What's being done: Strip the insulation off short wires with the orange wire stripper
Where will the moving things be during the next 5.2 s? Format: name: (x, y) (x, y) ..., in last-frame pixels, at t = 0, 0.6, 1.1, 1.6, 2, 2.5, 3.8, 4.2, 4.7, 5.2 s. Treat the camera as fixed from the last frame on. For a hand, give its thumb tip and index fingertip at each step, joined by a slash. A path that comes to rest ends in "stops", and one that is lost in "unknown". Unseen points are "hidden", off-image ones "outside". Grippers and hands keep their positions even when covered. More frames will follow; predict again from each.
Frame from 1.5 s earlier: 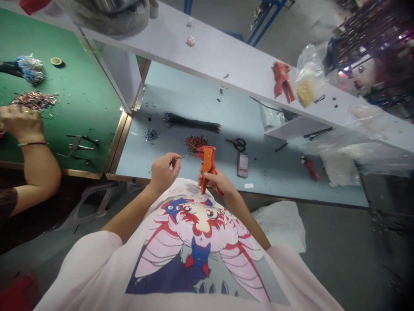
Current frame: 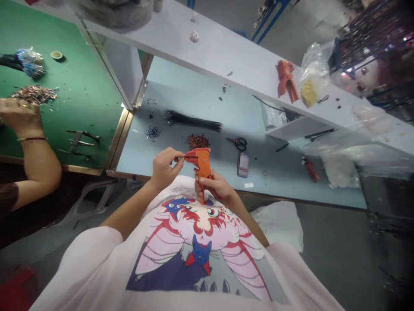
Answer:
orange wire stripper: (204, 168) (203, 168) (200, 165) (202, 158) (199, 153) (203, 150) (195, 163) (223, 157) (239, 162) (235, 171)
short black wire: (183, 157) (182, 158) (179, 153) (172, 149) (191, 158) (195, 157) (189, 166) (205, 171) (213, 168) (216, 161)
left hand: (183, 159)/(185, 159) (181, 159)/(183, 159) (179, 153)/(179, 152) (172, 150)/(170, 149) (193, 160)/(190, 161) (197, 158)/(192, 159) (193, 166)/(190, 169) (207, 171)/(206, 173) (214, 169)/(212, 170) (218, 163)/(214, 162)
right hand: (200, 181)/(198, 182) (198, 180)/(202, 185) (193, 172)/(197, 177) (194, 158)/(196, 160) (200, 163)/(199, 158) (205, 160)/(204, 155) (198, 172)/(197, 169) (218, 171)/(213, 164) (232, 171)/(228, 167) (237, 186)/(226, 181)

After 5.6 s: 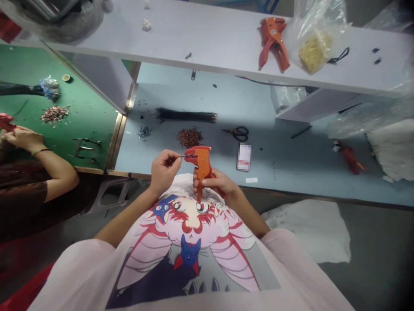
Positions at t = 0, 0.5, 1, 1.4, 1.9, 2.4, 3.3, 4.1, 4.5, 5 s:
orange wire stripper: (203, 167) (203, 167) (199, 167) (197, 166) (202, 161) (202, 165) (195, 163) (189, 160) (194, 155) (194, 157)
short black wire: (180, 157) (180, 158) (179, 157) (178, 156) (176, 155) (177, 157) (170, 157) (172, 155) (166, 156) (168, 158)
left hand: (181, 158)/(180, 160) (180, 160)/(180, 161) (178, 160)/(179, 161) (177, 160)/(178, 159) (176, 159)/(177, 157) (175, 160)/(177, 160) (170, 159)/(174, 158) (174, 157)/(176, 154) (169, 156)/(171, 158) (170, 158)/(173, 159)
right hand: (202, 184)/(195, 178) (202, 184)/(194, 178) (200, 185)/(193, 179) (199, 185)/(193, 178) (202, 176)/(197, 168) (201, 184)/(193, 177) (186, 179)/(190, 180) (189, 176)/(186, 176) (195, 173)/(188, 160) (187, 166)/(190, 163)

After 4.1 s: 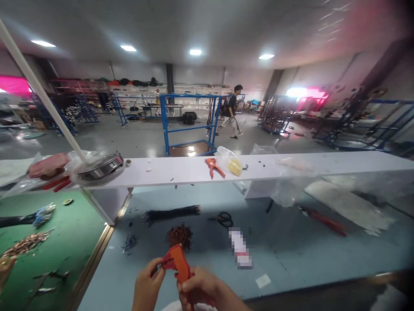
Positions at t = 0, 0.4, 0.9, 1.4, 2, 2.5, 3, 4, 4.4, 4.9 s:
orange wire stripper: (182, 267) (186, 259) (186, 264) (184, 271) (188, 275) (187, 274) (187, 267) (197, 260) stops
short black wire: (163, 263) (157, 267) (159, 269) (155, 267) (162, 268) (162, 268) (165, 262) (172, 271) (176, 278) (172, 288)
left hand: (166, 265)/(168, 261) (160, 265)/(162, 268) (161, 268)/(164, 269) (158, 263)/(160, 265) (163, 271)/(165, 269) (164, 271)/(165, 268) (166, 265)/(167, 265) (170, 276)/(173, 274) (172, 287)/(174, 285) (173, 296)/(174, 293)
right hand: (184, 291)/(181, 294) (191, 286)/(181, 266) (181, 278)/(183, 274) (184, 292)/(179, 282) (189, 306)/(179, 287) (185, 300)/(183, 294) (187, 286)/(186, 290) (192, 267)/(189, 256) (185, 281)/(181, 282) (178, 291)/(174, 297)

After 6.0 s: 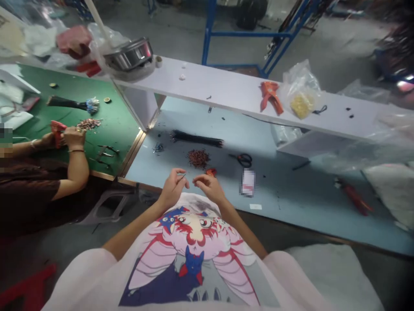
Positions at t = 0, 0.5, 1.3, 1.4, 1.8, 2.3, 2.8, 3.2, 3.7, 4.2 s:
orange wire stripper: (212, 173) (212, 173) (213, 176) (212, 179) (207, 180) stops
short black wire: (184, 174) (189, 182) (180, 172) (182, 171) (185, 168) (189, 169) (194, 178) (192, 179) (194, 177) (196, 174)
left hand: (185, 179)/(184, 174) (187, 185)/(187, 188) (182, 174)/(184, 173) (183, 173)/(185, 172) (185, 171)/(186, 170) (190, 172)/(190, 171) (193, 179)/(194, 179) (195, 181)/(199, 180) (196, 181)/(199, 182) (197, 175)/(198, 177)
right hand: (197, 182)/(193, 181) (201, 174)/(201, 177) (215, 187)/(213, 183) (215, 191)/(208, 184) (210, 189)/(201, 187) (212, 186)/(199, 191) (208, 182)/(196, 191) (206, 186)/(196, 194) (205, 184)/(201, 193) (206, 177)/(204, 187)

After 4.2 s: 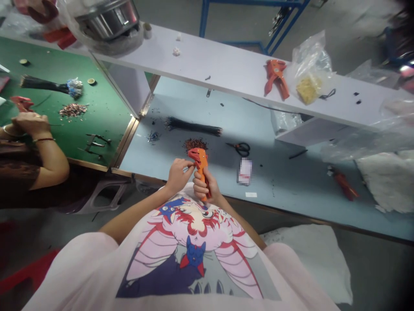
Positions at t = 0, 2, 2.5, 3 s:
short black wire: (192, 165) (179, 169) (175, 169) (167, 163)
left hand: (193, 166)/(195, 168) (181, 170)/(183, 172) (176, 171)/(179, 171) (169, 164)/(174, 165)
right hand: (203, 167)/(200, 178) (284, 293)/(248, 256) unknown

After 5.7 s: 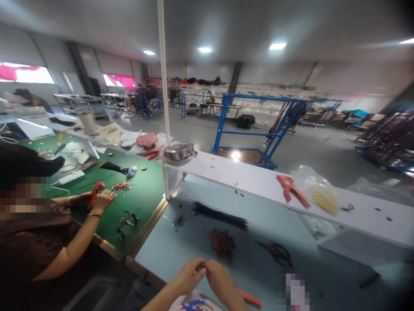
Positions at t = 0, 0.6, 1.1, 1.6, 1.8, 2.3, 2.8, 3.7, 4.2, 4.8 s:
orange wire stripper: (246, 297) (232, 292) (227, 271) (223, 263) (224, 262) (224, 265) (225, 267) (228, 268) (228, 271) (230, 260)
short black wire: hidden (195, 259) (199, 256) (199, 246) (201, 249) (205, 248) (205, 252) (209, 251) (208, 253) (205, 251)
left hand: (202, 271)/(205, 267) (197, 259)/(194, 264) (200, 257)/(196, 260) (200, 245)/(198, 247) (201, 250)/(200, 251) (203, 251)/(205, 252) (204, 254)/(206, 256) (208, 254)/(210, 255) (207, 256)/(209, 257) (203, 253)/(204, 257)
right hand: (207, 268)/(203, 272) (243, 308)/(239, 288) (227, 277)/(222, 276) (219, 284)/(213, 270) (220, 283)/(215, 277) (219, 291)/(214, 285) (220, 292)/(216, 291) (224, 291)/(222, 291) (219, 297)/(224, 304) (224, 280)/(222, 275)

